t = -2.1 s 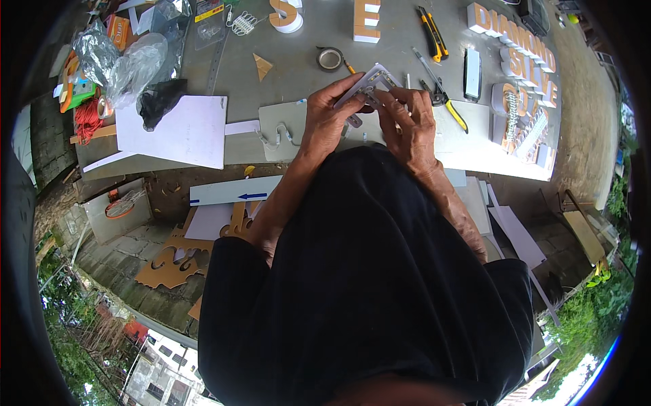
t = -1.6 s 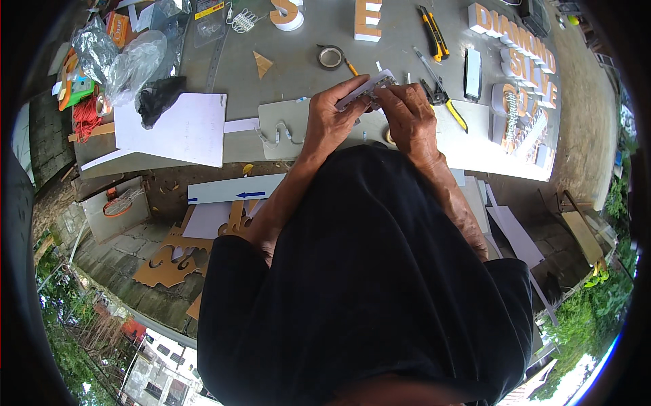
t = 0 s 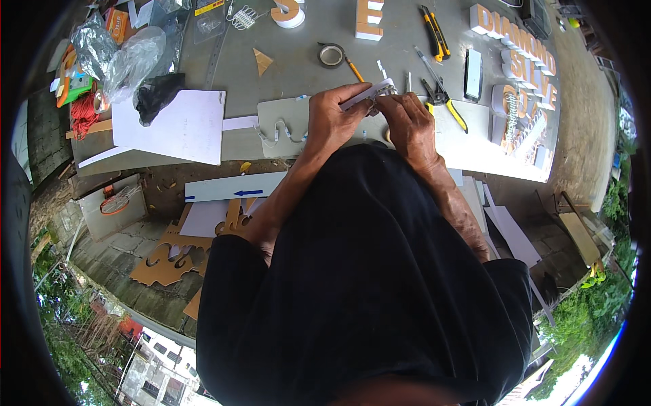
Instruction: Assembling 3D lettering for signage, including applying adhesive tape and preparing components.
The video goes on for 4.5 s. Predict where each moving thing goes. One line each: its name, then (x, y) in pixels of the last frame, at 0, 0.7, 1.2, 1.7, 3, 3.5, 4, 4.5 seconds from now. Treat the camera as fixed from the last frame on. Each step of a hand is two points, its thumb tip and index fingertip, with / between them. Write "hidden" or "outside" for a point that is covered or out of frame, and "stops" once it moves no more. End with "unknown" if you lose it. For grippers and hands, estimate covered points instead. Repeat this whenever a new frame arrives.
white letter E plate with LED strips: (369, 94) (370, 91) (368, 97) (367, 101) (375, 104) (374, 108) (377, 107) (373, 87)
left hand: (371, 101)/(375, 86) (369, 95)/(372, 79) (371, 104)/(373, 91) (373, 107)/(375, 94) (373, 106)/(375, 97) (363, 91)/(375, 95) (365, 107)/(379, 107) (365, 106)/(375, 88)
right hand: (387, 112)/(380, 98) (390, 98)/(390, 88) (387, 108)/(379, 94) (392, 109)/(381, 96) (391, 99)/(393, 89) (403, 92)/(395, 87) (403, 81)/(402, 72) (387, 120)/(376, 103)

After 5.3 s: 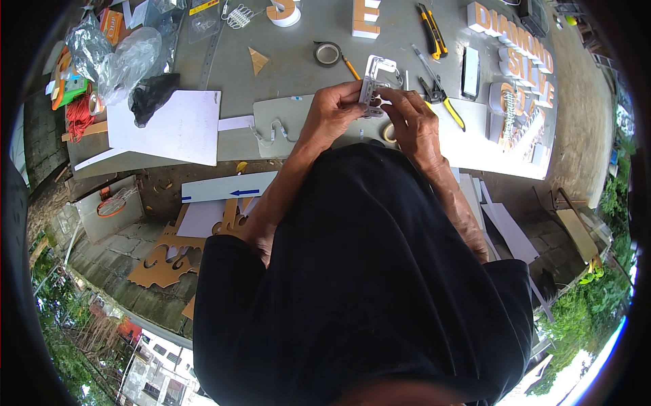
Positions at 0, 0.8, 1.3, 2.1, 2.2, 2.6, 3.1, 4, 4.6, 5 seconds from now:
white letter E plate with LED strips: (374, 83) (380, 83) (372, 80) (373, 97) (373, 98) (373, 100) (377, 91) (375, 80) (360, 67) (362, 72)
left hand: (366, 105)/(373, 85) (366, 105)/(372, 85) (360, 107)/(368, 85) (364, 110)/(375, 97) (364, 112)/(376, 100) (363, 114)/(376, 102) (366, 113)/(375, 96) (361, 102)/(364, 82) (359, 90)/(359, 71) (360, 95)/(360, 75)
right hand: (390, 109)/(382, 95) (376, 105)/(381, 109) (381, 107)/(373, 94) (388, 107)/(372, 94) (388, 110)/(373, 96) (386, 112)/(376, 99) (381, 112)/(378, 103) (368, 100)/(372, 106) (371, 107)/(375, 93) (366, 111)/(367, 103)

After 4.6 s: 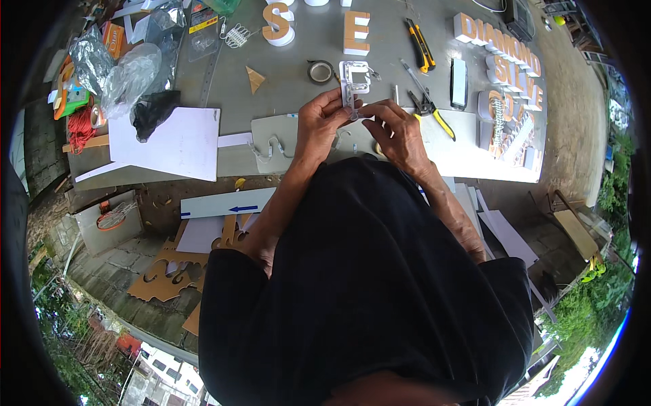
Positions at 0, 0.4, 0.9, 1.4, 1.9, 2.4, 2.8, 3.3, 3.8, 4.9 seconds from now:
white letter E plate with LED strips: (352, 85) (354, 90) (361, 90) (359, 95) (359, 96) (360, 90) (359, 97) (365, 94) (359, 99) (360, 93)
left hand: (352, 107)/(351, 89) (352, 112)/(352, 93) (356, 114)/(356, 93) stops
right hand: (363, 123)/(367, 110) (359, 127)/(360, 120) (366, 116)/(371, 117) (376, 125)/(361, 112) (376, 127)/(360, 119) (364, 123)/(365, 115) (372, 124)/(362, 116) (363, 121)/(363, 112) (369, 131)/(359, 122) (363, 126)/(361, 117)

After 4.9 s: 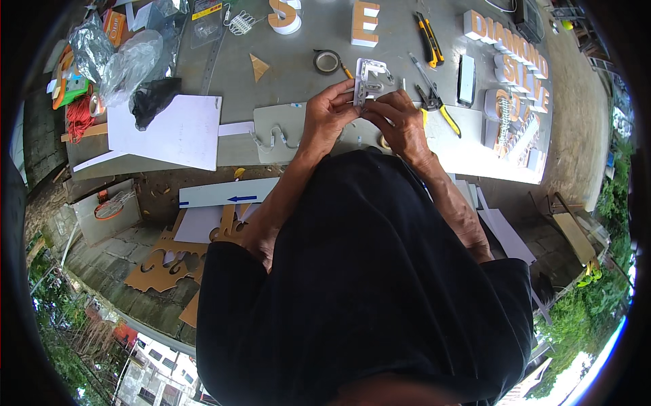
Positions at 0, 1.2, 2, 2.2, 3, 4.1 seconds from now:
white letter E plate with LED strips: (366, 83) (365, 80) (364, 76) (365, 77) (373, 87) (365, 102)
left hand: (361, 108)/(357, 81) (362, 105)/(356, 78) (356, 100)/(352, 69) unknown
right hand: (369, 116)/(367, 107) (367, 110)/(370, 107) (397, 110)/(400, 96) (392, 114)/(392, 101) (389, 101)/(389, 87) (378, 114)/(375, 102)

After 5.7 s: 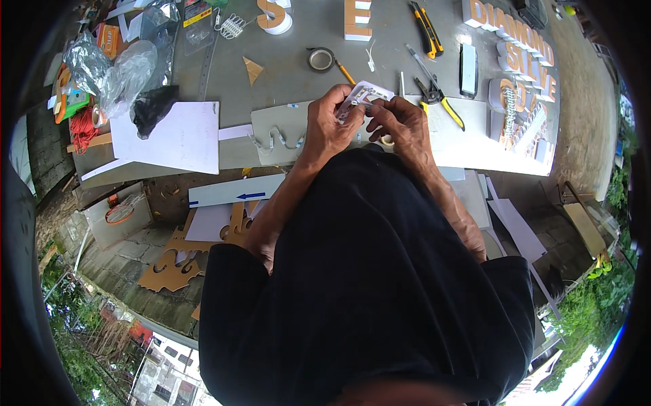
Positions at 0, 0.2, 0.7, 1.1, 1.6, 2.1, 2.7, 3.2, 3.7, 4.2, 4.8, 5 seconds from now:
white letter E plate with LED strips: (364, 99) (367, 101) (368, 101) (366, 99) (356, 99) (356, 98) (343, 95) (337, 84) (356, 78) (438, 51) stops
left hand: (360, 105)/(359, 97) (364, 107)/(364, 95) (364, 108)/(364, 96) (363, 111)/(364, 88) (355, 107)/(357, 82) (357, 109)/(359, 84) (340, 100)/(343, 80) (319, 82)/(334, 73) (341, 78)/(352, 67) (273, 97)/(275, 91) (317, 75)/(305, 64) (359, 39)/(330, 20)
right hand: (373, 109)/(370, 110) (375, 108)/(373, 111) (376, 109)/(376, 112) (382, 103)/(378, 110) (385, 111)/(385, 98) (376, 111)/(368, 96) (377, 106)/(374, 86) (371, 114)/(367, 101) (369, 113)/(370, 97) (431, 85)/(438, 72) stops

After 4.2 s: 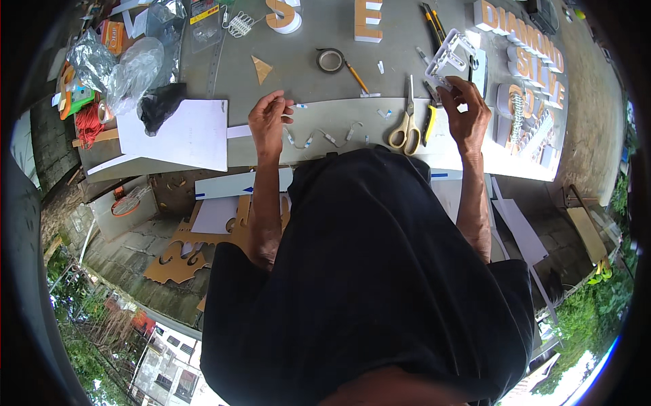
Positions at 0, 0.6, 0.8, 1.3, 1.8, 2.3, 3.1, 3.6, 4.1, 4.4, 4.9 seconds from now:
white letter E plate with LED strips: (449, 58) (447, 61) (447, 59) (447, 59) (375, 16) (365, 19) (375, 20) outside outside outside outside
3D letter E with brown face and white sides: (368, 17) (368, 17) (368, 17) (368, 17) (363, 19) (365, 22) (370, 22) outside outside outside outside
left hand: (282, 98)/(284, 92) (326, 77)/(315, 65) (369, 41)/(340, 21) (381, 28)/(348, 19) (345, 24)/(342, 22) (361, 30)/(354, 22) (307, 62)/(303, 46) (310, 59)/(302, 43) (315, 62)/(304, 47) (317, 65)/(306, 48) (319, 69)/(307, 51)
right hand: (440, 92)/(448, 79) (439, 94)/(446, 82) (438, 93)/(446, 81) (439, 91)/(447, 80) (383, 43)/(384, 32) (376, 47)/(377, 33) (384, 47)/(383, 34) (391, 7)/outside outside outside outside

